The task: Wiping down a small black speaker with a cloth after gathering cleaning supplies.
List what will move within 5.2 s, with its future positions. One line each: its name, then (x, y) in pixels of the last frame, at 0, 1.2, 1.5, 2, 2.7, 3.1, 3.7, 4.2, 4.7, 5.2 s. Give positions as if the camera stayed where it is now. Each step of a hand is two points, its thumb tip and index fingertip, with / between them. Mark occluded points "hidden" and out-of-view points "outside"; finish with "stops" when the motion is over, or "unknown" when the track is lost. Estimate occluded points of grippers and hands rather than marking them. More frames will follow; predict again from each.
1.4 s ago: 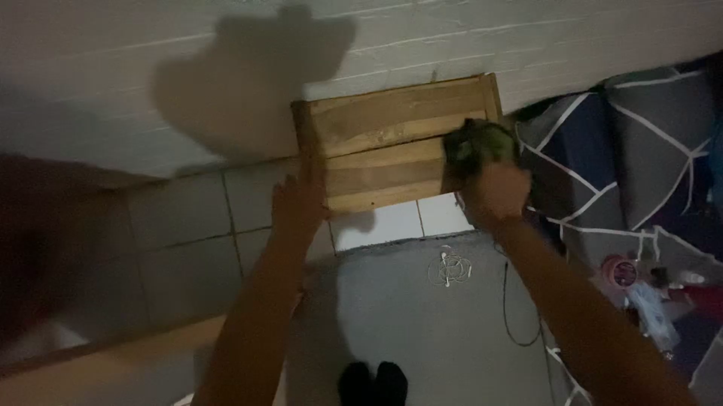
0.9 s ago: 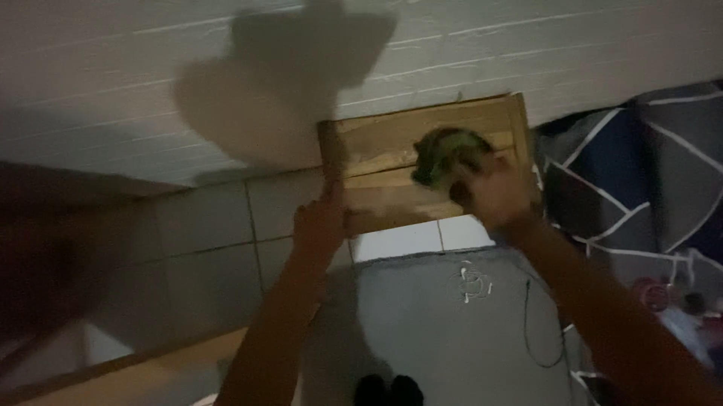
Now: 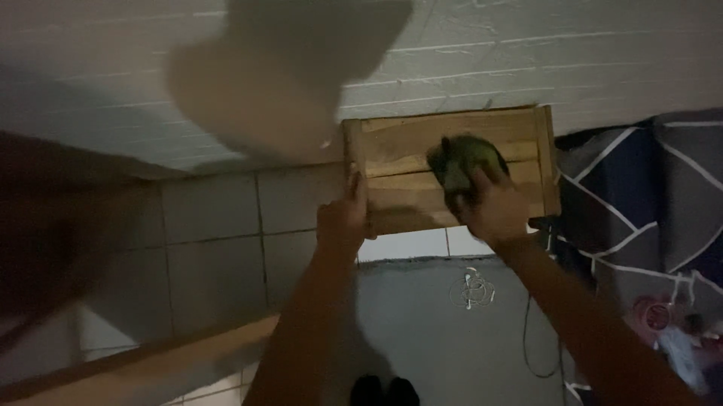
olive green cloth: (465, 167) (523, 144) (490, 177) (488, 166) (467, 146) (403, 140) (381, 163) (360, 215) (520, 388) hidden
left hand: (373, 236)/(353, 166) (360, 209)/(345, 184) (362, 214)/(350, 164) (370, 217)/(360, 174) (351, 213)/(364, 161) (354, 197)/(366, 157) (353, 216)/(338, 172) (357, 261)/(329, 209) (464, 402)/(491, 311) unknown
right hand: (458, 193)/(469, 158) (507, 174)/(523, 174) (476, 199)/(495, 176) (477, 192)/(491, 167) (475, 176)/(487, 153) (401, 174)/(416, 143) (386, 196)/(390, 164) (383, 245)/(379, 219) outside/(576, 364) unknown

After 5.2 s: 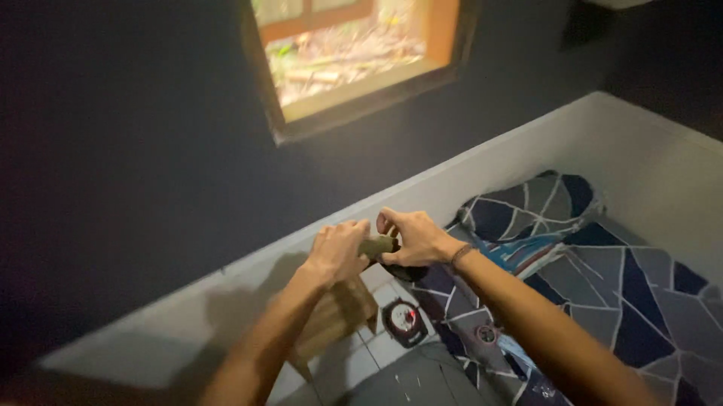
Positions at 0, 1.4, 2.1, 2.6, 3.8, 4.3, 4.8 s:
olive green cloth: (381, 247) outside hidden hidden hidden hidden hidden
left hand: (361, 259)/(362, 238) (667, 263)/(693, 234) unknown
right hand: (383, 253)/(384, 226) outside unknown

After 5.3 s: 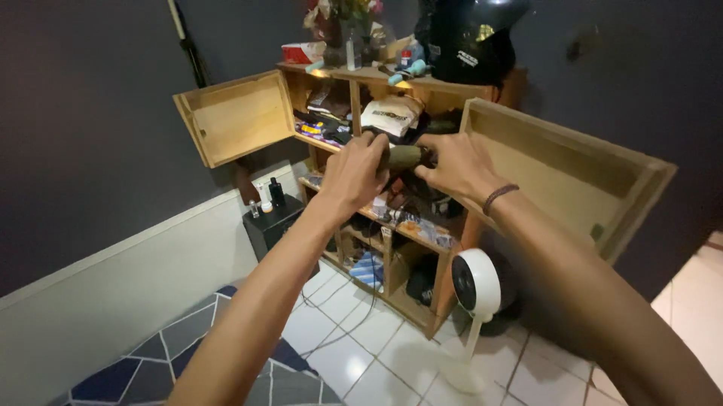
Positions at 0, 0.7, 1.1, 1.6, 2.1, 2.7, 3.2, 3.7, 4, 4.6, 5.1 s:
olive green cloth: (403, 158) (406, 112) (394, 93) (377, 68) (377, 56) (394, 52) (395, 62) stops
left hand: (384, 171)/(381, 148) (392, 117)/(388, 97) (383, 96)/(382, 78) (370, 71)/(368, 53) (368, 58)/(365, 41) (384, 53)/(383, 38) (384, 59)/(384, 56) (381, 68)/(385, 56) (377, 66)/(379, 60) (372, 65)/(372, 64) (378, 59)/(374, 56)
right hand: (419, 173)/(419, 148) (418, 117)/(423, 88) (407, 94)/(405, 75) (389, 69)/(391, 54) (382, 53)/(385, 41) (397, 50)/(400, 38) (399, 59)/(404, 57) (397, 62)/(400, 52) (398, 64)/(401, 53) (397, 54)/(394, 50) (388, 68)/(388, 63)

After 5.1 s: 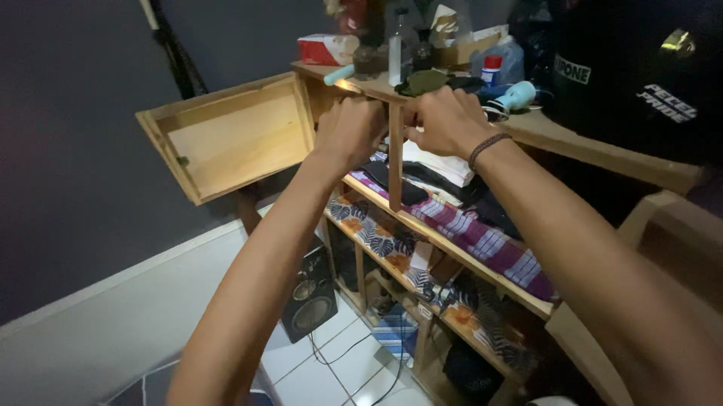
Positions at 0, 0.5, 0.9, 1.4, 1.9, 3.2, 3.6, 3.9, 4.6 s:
left hand: (385, 124)/(379, 115) (347, 206)/(339, 190) (315, 270)/(303, 261) (237, 369)/(246, 350) outside unknown
right hand: (407, 137)/(409, 125) (376, 193)/(374, 178) (342, 259)/(341, 245) (289, 356)/(291, 328) outside unknown

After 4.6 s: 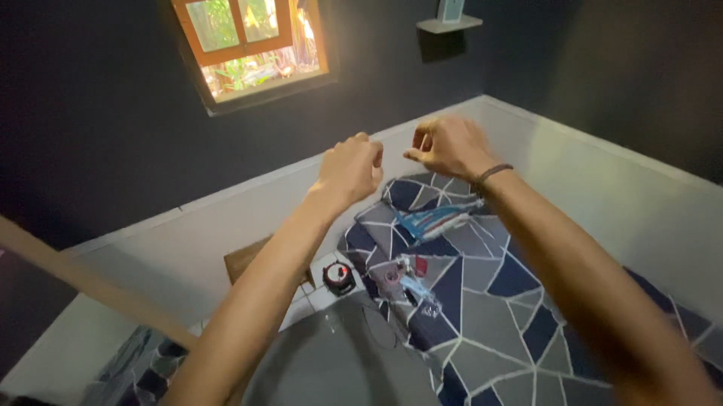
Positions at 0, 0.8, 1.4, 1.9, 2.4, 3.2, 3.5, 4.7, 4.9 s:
left hand: (373, 169)/(374, 166) (359, 135)/(357, 132) (347, 122)/(349, 107) (355, 126)/(358, 106) (362, 138)/(366, 124) (382, 172)/(387, 164) (385, 193)/(392, 185) (405, 281)/(406, 278) (418, 300)/(421, 296)
right hand: (407, 161)/(419, 154) (383, 122)/(388, 118) (367, 112)/(373, 108) (377, 120)/(381, 112) (388, 136)/(392, 130) (410, 180)/(415, 173) (412, 203)/(417, 197) (416, 293)/(422, 295) (427, 294)/(430, 301)

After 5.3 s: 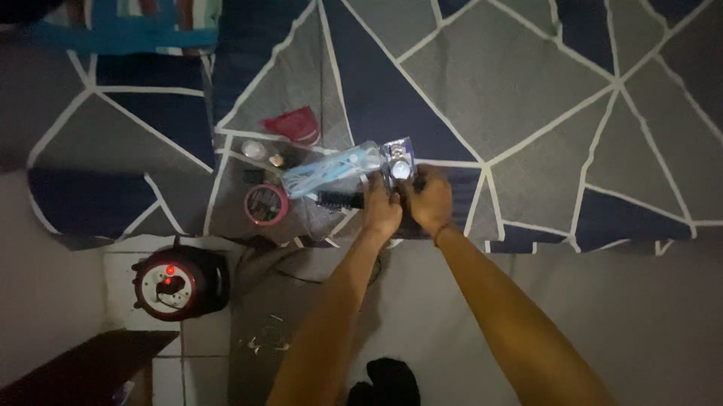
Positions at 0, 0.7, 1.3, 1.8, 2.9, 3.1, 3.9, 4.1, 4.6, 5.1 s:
silver wristwatch with blue card: (400, 165) (406, 176) outside outside outside outside outside outside outside hidden
left hand: (395, 194)/(374, 169) (396, 195)/(385, 185) outside outside outside outside outside unknown
right hand: (404, 178)/(414, 172) (408, 195)/(404, 197) outside outside outside outside outside unknown

